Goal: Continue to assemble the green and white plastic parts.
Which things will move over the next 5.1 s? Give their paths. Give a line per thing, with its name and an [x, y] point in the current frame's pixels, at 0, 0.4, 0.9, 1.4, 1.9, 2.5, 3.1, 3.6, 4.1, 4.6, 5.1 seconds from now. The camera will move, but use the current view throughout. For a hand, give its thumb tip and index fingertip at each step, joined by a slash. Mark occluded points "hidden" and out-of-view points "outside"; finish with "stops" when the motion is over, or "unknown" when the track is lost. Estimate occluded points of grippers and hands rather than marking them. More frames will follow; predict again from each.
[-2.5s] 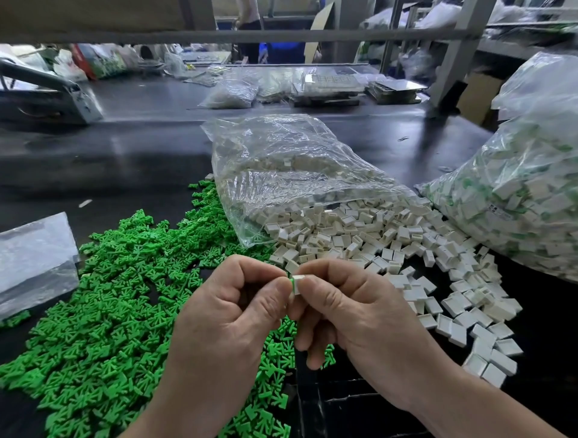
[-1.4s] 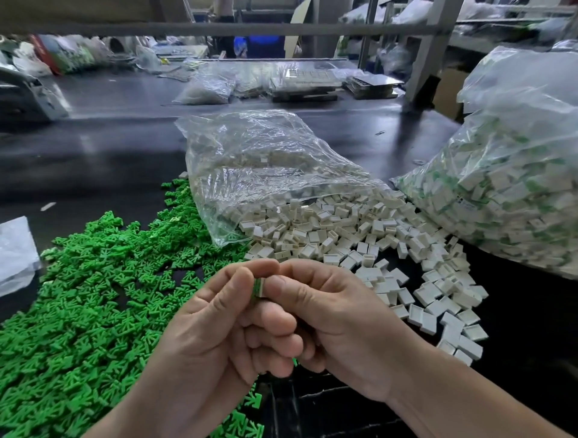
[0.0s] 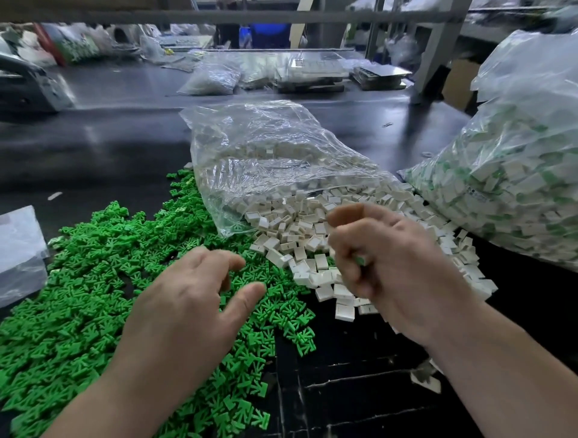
green plastic clip: [360, 260] hidden hidden hidden [318, 296] [314, 305] hidden hidden hidden hidden hidden
white plastic housing: hidden [295, 281] [285, 271] [285, 259] [296, 262] [280, 274] [272, 275] [274, 277] [271, 275] [274, 273] [277, 272]
left hand: [273, 285]/[252, 264] [265, 306]/[257, 288] [281, 281]/[284, 268] [256, 297]/[246, 285] [248, 276]/[255, 255] [263, 279]/[255, 268] [252, 275]/[257, 277] [260, 260]/[292, 260] [268, 263]/[292, 262] [280, 273]/[287, 270] [251, 268]/[269, 268]
right hand: [328, 242]/[324, 226] [301, 273]/[290, 267] [276, 278]/[296, 291] [279, 268]/[285, 267] [293, 270]/[282, 255] [275, 274]/[272, 288] [274, 275]/[272, 290] [277, 273]/[267, 291] [276, 272]/[262, 289] [269, 278]/[262, 297] [280, 272]/[282, 291]

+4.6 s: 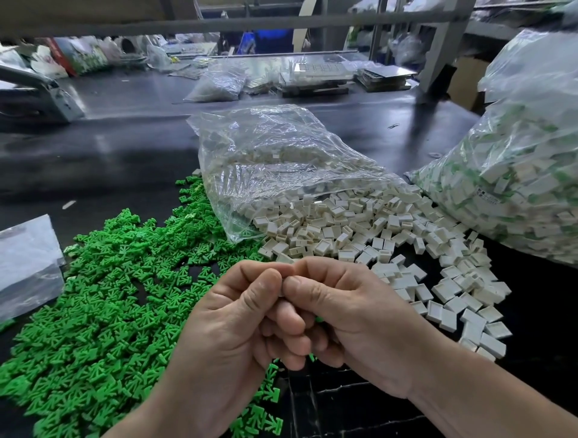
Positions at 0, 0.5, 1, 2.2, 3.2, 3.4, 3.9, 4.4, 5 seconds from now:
white plastic housing: hidden hidden hidden [328, 234] hidden hidden [301, 277] [287, 282] [290, 279]
green plastic clip: hidden hidden hidden hidden [265, 269] [267, 269] [271, 273] [277, 284] [279, 281]
left hand: [291, 281]/[297, 277] [262, 275]/[280, 275] [290, 317]/[272, 270] [253, 281]/[265, 268] [255, 275]/[260, 265] [255, 275]/[261, 264] [260, 279]/[268, 269] [278, 285]/[275, 275] [275, 287]/[278, 281]
right hand: [280, 285]/[273, 304] [290, 278]/[293, 297] [318, 272]/[323, 242] [323, 238]/[335, 249] [291, 278]/[283, 283] [291, 280]/[281, 279] [295, 272]/[282, 276] [283, 282]/[284, 293] [291, 281]/[279, 283]

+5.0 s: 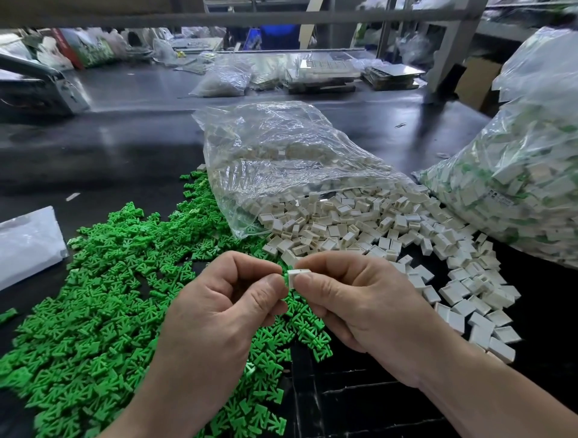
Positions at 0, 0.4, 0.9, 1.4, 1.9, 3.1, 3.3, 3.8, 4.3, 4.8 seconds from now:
white plastic housing: [297, 277] [292, 279] [292, 282] [329, 273] [366, 265] hidden hidden hidden hidden hidden
green plastic clip: [286, 279] [283, 279] [287, 283] [329, 276] [371, 269] hidden hidden hidden hidden hidden
white plastic housing: hidden hidden hidden hidden hidden [322, 271] [321, 270] [316, 267] [311, 269] [305, 270]
green plastic clip: hidden hidden hidden hidden hidden hidden hidden hidden [289, 272] [277, 267]
left hand: [283, 285]/[284, 278] [283, 275]/[311, 261] [290, 278]/[308, 260] [291, 274]/[304, 256] [302, 296]/[291, 277] [290, 297]/[293, 269] [304, 302]/[320, 261] [292, 295]/[306, 260] [291, 287]/[285, 270] [272, 280]/[270, 273]
right hand: [298, 280]/[286, 281] [296, 277]/[279, 295] [296, 276]/[276, 291] [292, 270]/[274, 290] [358, 232]/[356, 261] [308, 277]/[324, 291] [293, 287]/[296, 308] [311, 270]/[294, 276] [304, 285]/[293, 278] [305, 281]/[296, 277]

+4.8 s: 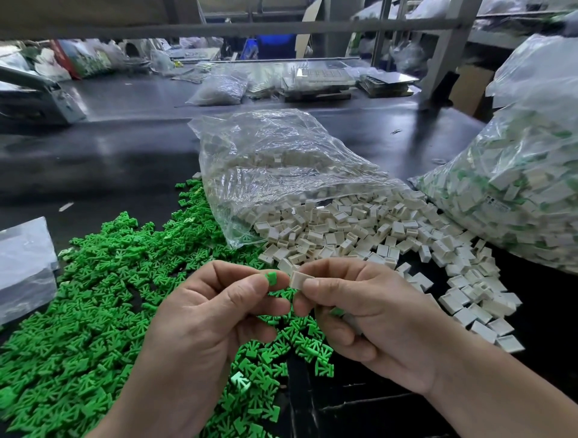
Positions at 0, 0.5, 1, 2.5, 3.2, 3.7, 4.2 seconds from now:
white plastic housing: [301, 281] [290, 286] [292, 283] [284, 279] [276, 298] [269, 315] [310, 305]
green plastic clip: [271, 278] [278, 282] [280, 284] [278, 279] [268, 300] [260, 318] [296, 303]
left hand: [266, 292]/[264, 285] [275, 294]/[270, 281] [272, 290]/[272, 287] [274, 287]/[277, 300] [234, 264]/[302, 320] [266, 266]/[300, 274] [309, 316]/[296, 297]
right hand: [301, 292]/[292, 288] [294, 284]/[287, 292] [297, 284]/[291, 298] [286, 275]/[283, 299] [239, 353]/[214, 357] [262, 309]/[267, 331] [304, 292]/[303, 299]

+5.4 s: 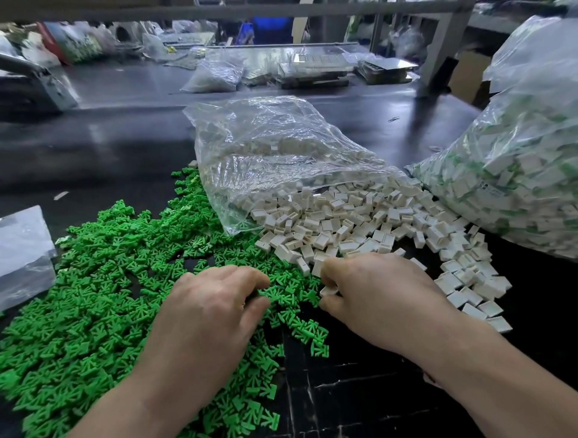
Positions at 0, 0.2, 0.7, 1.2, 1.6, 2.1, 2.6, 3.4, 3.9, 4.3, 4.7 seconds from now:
white plastic housing: [329, 291] [327, 287] [322, 282] [315, 276] [309, 271] [301, 271] [302, 267] [286, 279] hidden hidden hidden
green plastic clip: hidden hidden [268, 276] hidden hidden hidden hidden [278, 283] [279, 284] [269, 281] [274, 280]
left hand: [273, 303]/[272, 290] [267, 295]/[278, 272] [275, 292]/[276, 268] [273, 294]/[280, 267] [265, 285]/[272, 262] [263, 276]/[262, 268] [274, 284]/[276, 283] [268, 288]/[275, 298] [276, 288]/[277, 296] [241, 249]/[267, 267] unknown
right hand: [317, 285]/[326, 281] [316, 288]/[319, 276] [324, 283]/[330, 282] [329, 284]/[335, 285] [305, 282]/[293, 261] [294, 267]/[284, 271] [304, 277]/[298, 271] [284, 280]/[292, 302] [282, 279]/[287, 302] [275, 276]/[285, 309] [231, 338]/[215, 337]

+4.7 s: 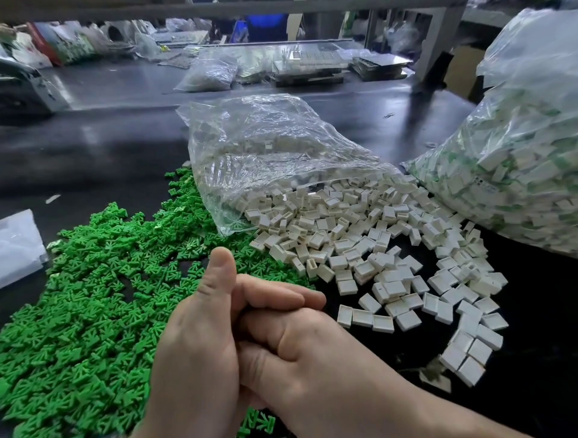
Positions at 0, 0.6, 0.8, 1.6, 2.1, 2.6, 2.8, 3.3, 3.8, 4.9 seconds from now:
green plastic clip: [266, 282] [275, 280] [278, 284] hidden hidden hidden hidden hidden hidden hidden
white plastic housing: hidden hidden hidden hidden hidden [304, 284] [304, 283] [294, 277] [287, 271] [287, 276]
green plastic clip: hidden hidden hidden hidden hidden [261, 279] [261, 278] [263, 276] [264, 274] [273, 279]
right hand: [223, 342]/[207, 342] [276, 276]/[286, 298] [281, 277]/[293, 302] [293, 267]/[297, 241] [298, 243]/[307, 258] [289, 262]/[282, 281] [289, 258]/[279, 283] [298, 284]/[272, 272] [287, 280]/[270, 272] [275, 280]/[276, 288]

